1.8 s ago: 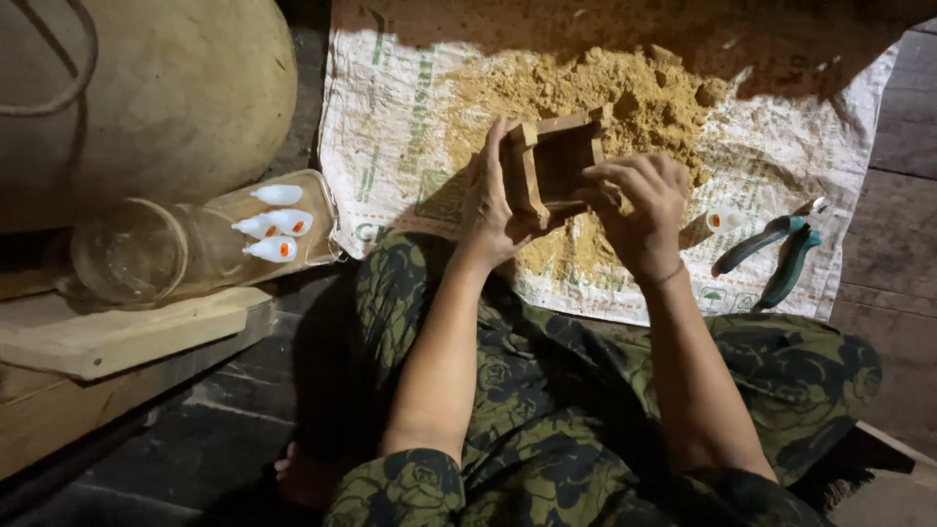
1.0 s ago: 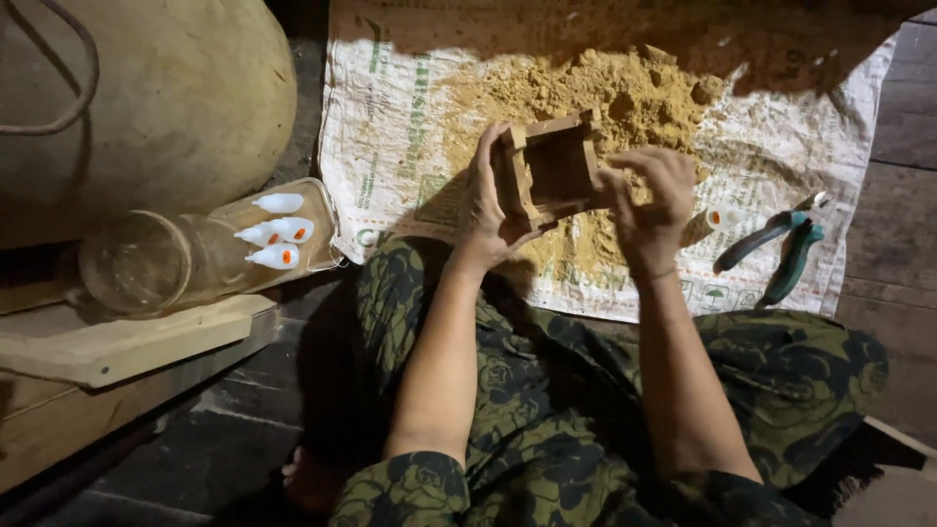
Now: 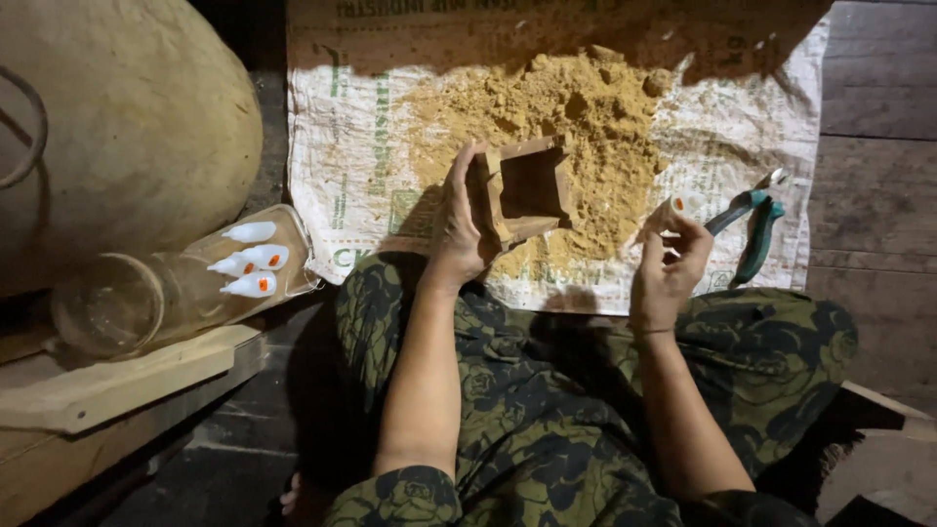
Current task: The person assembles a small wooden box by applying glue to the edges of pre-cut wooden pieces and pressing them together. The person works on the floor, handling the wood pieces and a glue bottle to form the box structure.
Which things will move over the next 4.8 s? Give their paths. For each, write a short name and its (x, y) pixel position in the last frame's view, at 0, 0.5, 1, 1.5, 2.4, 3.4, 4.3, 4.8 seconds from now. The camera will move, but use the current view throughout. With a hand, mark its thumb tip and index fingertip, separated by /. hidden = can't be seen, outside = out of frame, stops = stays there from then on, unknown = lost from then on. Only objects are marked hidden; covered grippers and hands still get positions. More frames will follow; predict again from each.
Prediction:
small wooden box: (521, 192) (525, 195) (521, 192) (530, 207) (540, 216) stops
small white glue bottle: (666, 214) (666, 214) (666, 214) (696, 201) (620, 200) stops
left hand: (501, 227)/(470, 144) (507, 238)/(473, 144) (516, 236)/(469, 145) (533, 245)/(482, 160) (545, 253)/(503, 159) stops
right hand: (652, 234)/(666, 218) (560, 152)/(567, 125) (679, 217)/(719, 213) (685, 194)/(695, 186) (613, 204)/(624, 189) (612, 203)/(618, 195) (608, 203)/(617, 196) (619, 204)/(623, 197)

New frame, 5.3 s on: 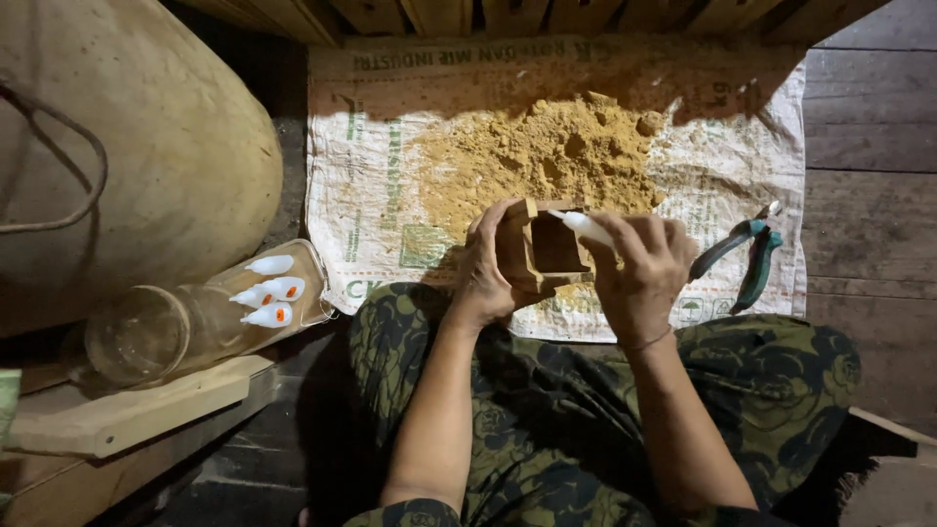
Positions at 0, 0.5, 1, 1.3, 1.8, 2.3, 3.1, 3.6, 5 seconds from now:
small wooden box: (543, 247) (539, 248) (539, 249) (540, 250) (546, 247) (544, 244) (546, 234) (536, 224) (533, 225)
small white glue bottle: (586, 227) (570, 225) (566, 225) (583, 226) (588, 296) (588, 296) (564, 279) (560, 282) (634, 264)
left hand: (552, 289)/(508, 200) (551, 285)/(506, 203) (552, 289)/(507, 204) (554, 292)/(507, 204) (549, 286)/(510, 202) (551, 281)/(506, 200) (553, 257)/(490, 210) (563, 263)/(484, 199) (551, 269)/(481, 194)
right hand: (585, 228)/(597, 219) (573, 230)/(576, 216) (567, 236)/(575, 219) (587, 228)/(592, 219) (584, 299)/(592, 281) (583, 298)/(591, 285) (554, 282)/(571, 267) (556, 277)/(571, 270) (627, 261)/(643, 253)

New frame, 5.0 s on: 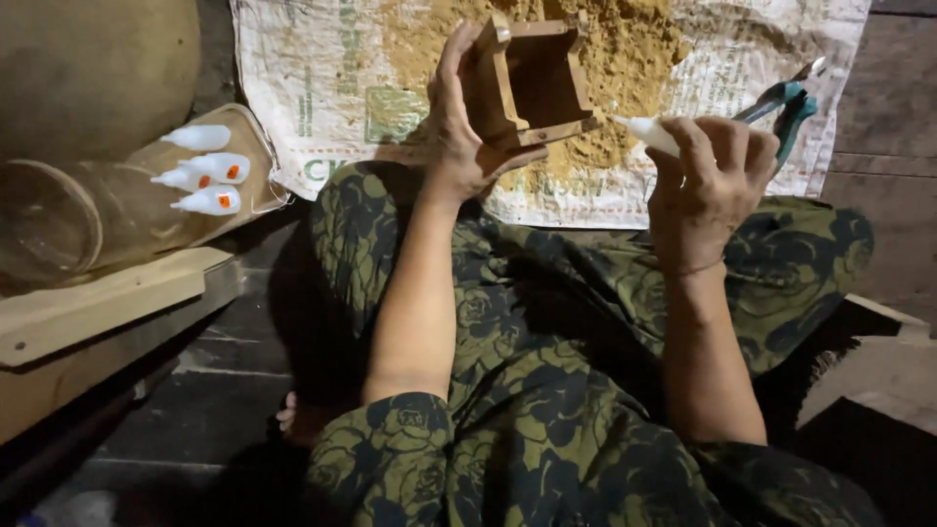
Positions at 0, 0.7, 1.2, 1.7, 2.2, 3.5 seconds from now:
small wooden box: (530, 82) (530, 87) (527, 89) (527, 89) (519, 72) (475, 88)
small white glue bottle: (653, 135) (639, 139) (624, 136) (626, 133) (670, 121) (664, 151)
left hand: (549, 144)/(462, 34) (498, 114)/(485, 43) (486, 100)/(488, 43) (497, 104)/(486, 41) (525, 150)/(441, 17) (466, 117)/(373, 28)
right hand: (646, 130)/(666, 120) (635, 133)/(650, 126) (625, 128)/(638, 126) (638, 116)/(644, 127) (652, 136)/(679, 116) (681, 132)/(714, 104)

